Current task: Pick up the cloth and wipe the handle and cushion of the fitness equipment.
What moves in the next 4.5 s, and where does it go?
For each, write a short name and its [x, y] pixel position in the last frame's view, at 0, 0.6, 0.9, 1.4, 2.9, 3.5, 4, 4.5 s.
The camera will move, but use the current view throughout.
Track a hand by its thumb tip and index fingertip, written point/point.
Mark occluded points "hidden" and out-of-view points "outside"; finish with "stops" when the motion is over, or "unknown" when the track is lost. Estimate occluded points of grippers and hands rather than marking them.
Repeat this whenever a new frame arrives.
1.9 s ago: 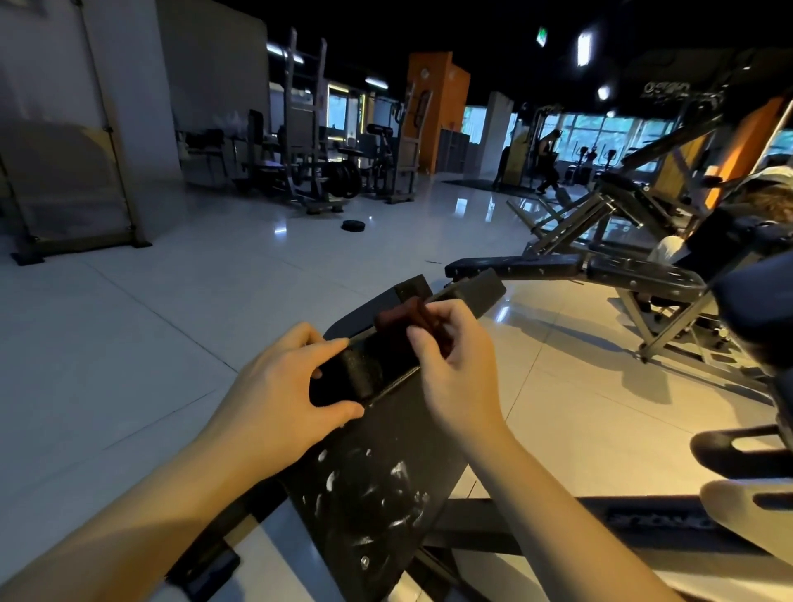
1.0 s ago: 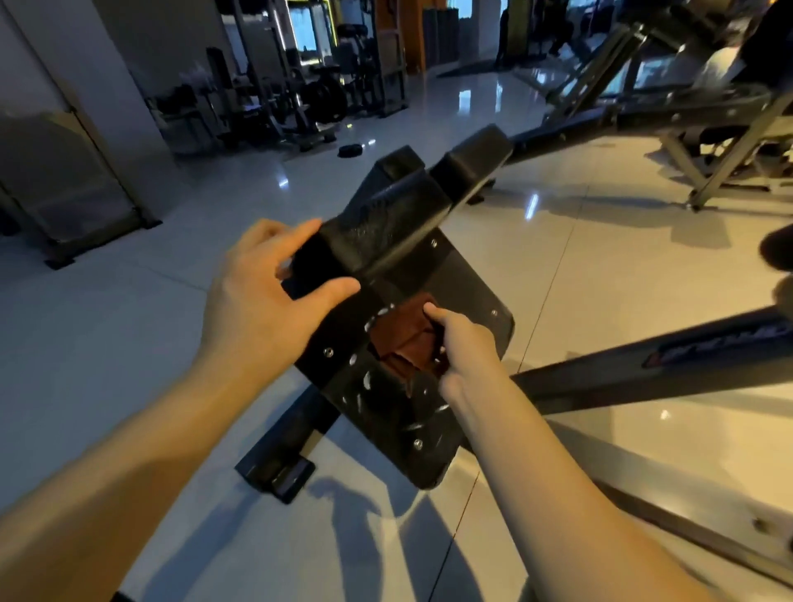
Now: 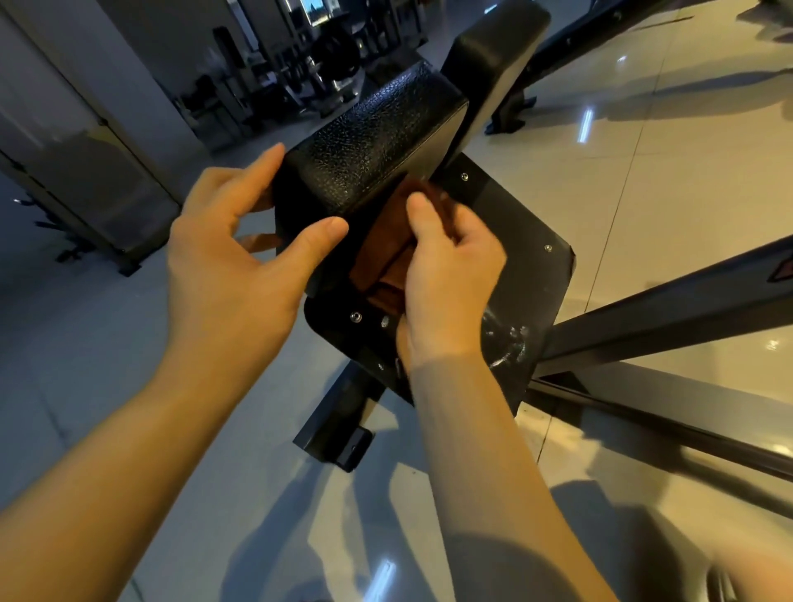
reddish-brown cloth: [388, 248] [345, 322] [364, 300] [365, 307] [392, 263] [404, 247] [415, 231] [375, 267]
right hand: [415, 206]/[406, 205] [363, 273]/[352, 276] [380, 249]/[369, 253] [372, 262]/[362, 257] [400, 226]/[401, 216] [420, 207]/[417, 198] [430, 195]/[425, 188] [388, 224]/[391, 218]

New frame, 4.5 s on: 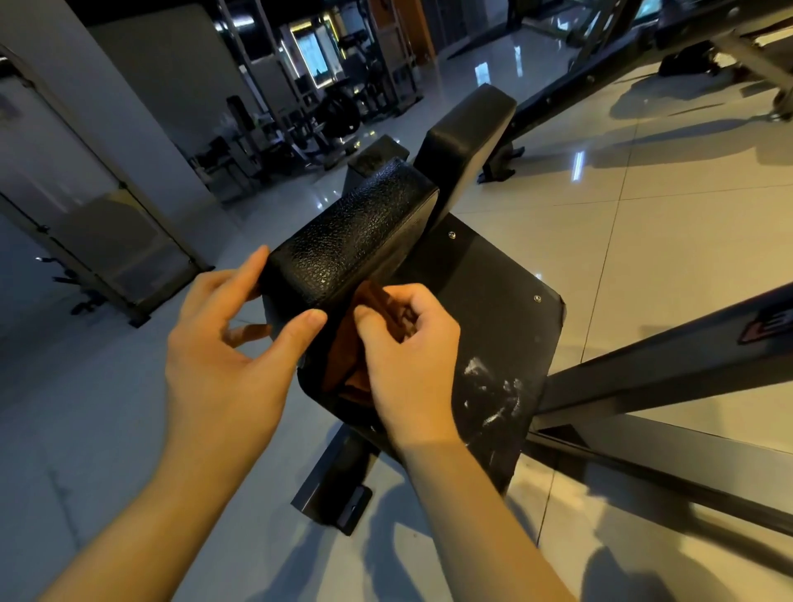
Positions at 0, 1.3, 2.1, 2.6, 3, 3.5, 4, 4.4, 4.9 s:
reddish-brown cloth: [352, 348] [400, 288] [339, 357] [356, 361] [414, 267] [402, 288] [358, 360] [364, 351] [368, 313]
left hand: [315, 312]/[263, 238] [312, 315]/[258, 242] stops
right hand: [363, 307]/[365, 302] [409, 261]/[416, 255] [339, 331]/[336, 318] [344, 352]/[338, 339] [421, 258]/[422, 249] [407, 273]/[407, 267] [363, 325]/[358, 317] [367, 312]/[364, 307] [391, 277]/[389, 268]

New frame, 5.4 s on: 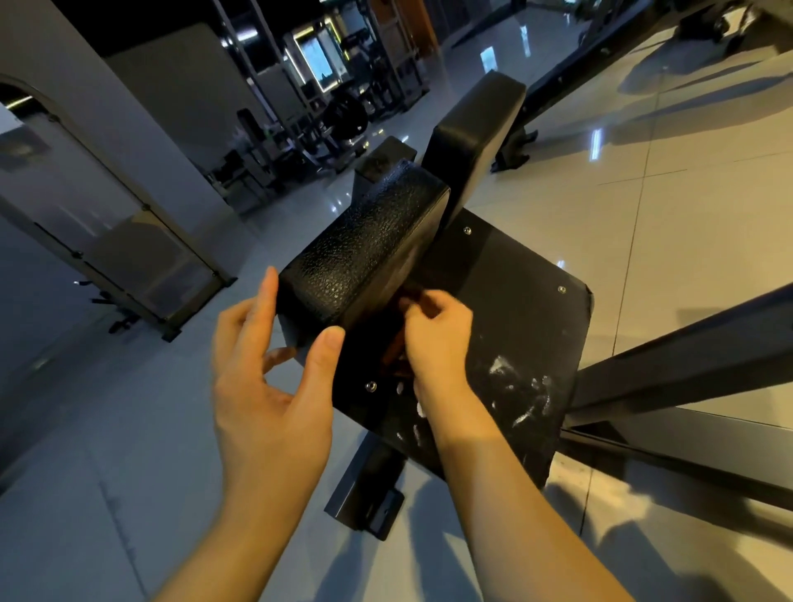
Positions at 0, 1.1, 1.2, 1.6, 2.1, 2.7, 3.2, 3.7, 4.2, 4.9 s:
reddish-brown cloth: [396, 341] [436, 246] [421, 305] [412, 326] [401, 326] [428, 323] [436, 261] [475, 303] [378, 392] [409, 372]
left hand: [329, 331]/[264, 263] [331, 333]/[267, 262] [331, 334]/[267, 262] [330, 330]/[266, 264] [328, 331]/[266, 264] [331, 333]/[270, 262] [328, 337]/[268, 264] [333, 340]/[273, 264] [330, 339]/[271, 264] [416, 394]/[408, 375]
right hand: [403, 300]/[399, 303] [454, 224]/[451, 219] [427, 261]/[423, 264] [418, 285]/[417, 283] [415, 285]/[415, 281] [434, 294]/[440, 292] [444, 249]/[451, 240] [486, 283]/[494, 277] [388, 367]/[387, 352] [440, 340]/[452, 380]

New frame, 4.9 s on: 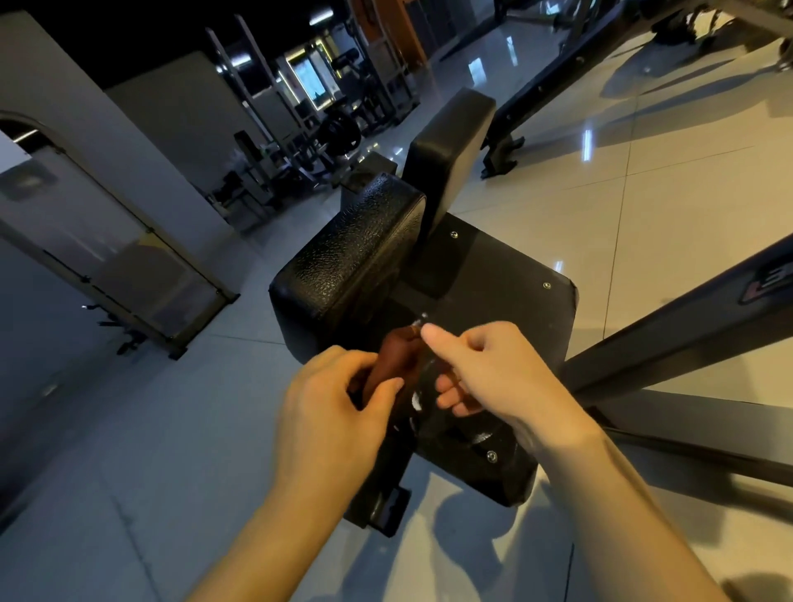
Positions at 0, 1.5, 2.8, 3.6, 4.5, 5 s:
reddish-brown cloth: [394, 360] [389, 328] [421, 303] [385, 315] [383, 329] [374, 399]
left hand: [400, 378]/[392, 362] [322, 343]/[266, 283] [318, 346]/[272, 285] [315, 342]/[268, 281] [320, 352]/[267, 287] [379, 425]/[358, 373]
right hand: [420, 330]/[435, 367] [404, 306]/[402, 324] [429, 275]/[422, 288] [382, 326]/[373, 324] [393, 307]/[389, 305] [391, 370]/[387, 355]

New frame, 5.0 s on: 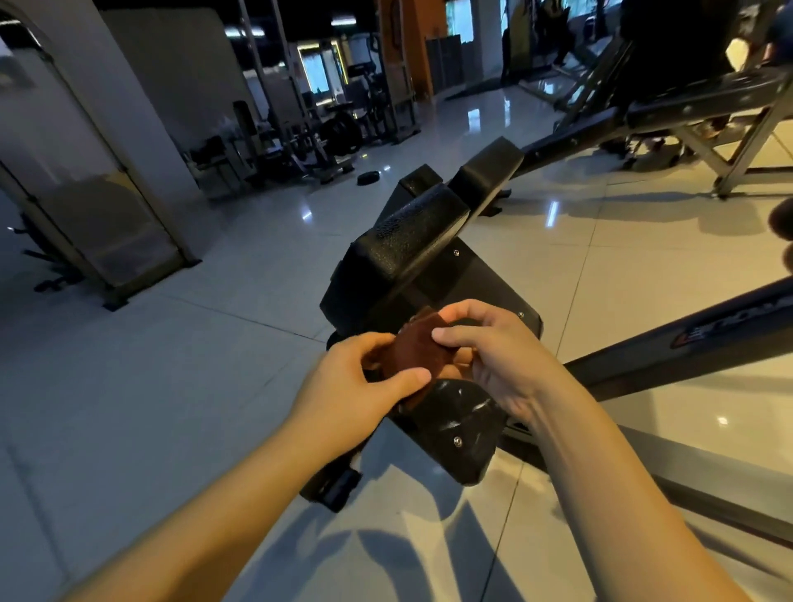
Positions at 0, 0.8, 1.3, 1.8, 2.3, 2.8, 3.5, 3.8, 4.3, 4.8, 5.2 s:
reddish-brown cloth: [418, 354] [423, 392] [468, 374] [444, 391] [451, 406] [473, 418] [413, 344] [489, 403] [494, 385] [496, 375] [470, 346]
left hand: [427, 370]/[404, 333] [416, 373]/[407, 374] [392, 398]/[393, 366] [360, 411]/[364, 380] [360, 402]/[363, 380] [364, 407]/[364, 372] [372, 409]/[370, 370] stops
right hand: [435, 335]/[433, 323] [437, 381]/[447, 390] [460, 382]/[465, 383] [425, 413]/[434, 391] [437, 408]/[438, 401] [462, 419]/[465, 417] [400, 355]/[401, 353] [481, 404]/[482, 405] [488, 385]/[491, 389] [487, 378]/[491, 379] [462, 356]/[461, 356]

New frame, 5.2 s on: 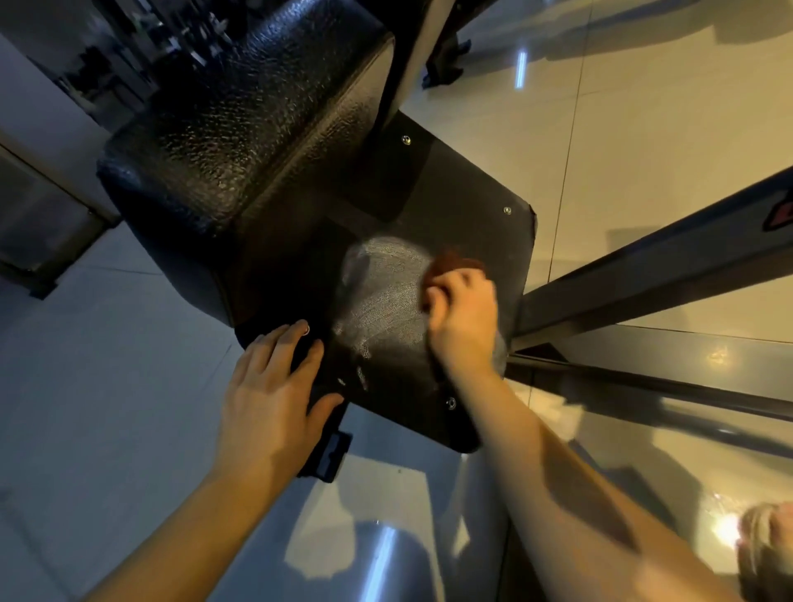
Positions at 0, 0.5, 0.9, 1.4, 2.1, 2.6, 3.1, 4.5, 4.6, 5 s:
reddish-brown cloth: [446, 274] [462, 300] [375, 348] [380, 316] [372, 371] [367, 326] [360, 302] [478, 313] [405, 326] [484, 329]
left hand: [328, 398]/[309, 348] [327, 397]/[309, 348] [323, 393]/[303, 342] [307, 393]/[302, 348] [312, 390]/[301, 344] [315, 390]/[301, 334] stops
right hand: [437, 291]/[437, 290] [456, 310]/[457, 312] [361, 373]/[363, 368] [368, 331]/[370, 330] [354, 392]/[355, 394] [342, 355]/[341, 349] [333, 329]/[334, 328] [469, 317]/[472, 315] [389, 342]/[389, 339] [477, 331]/[483, 329]

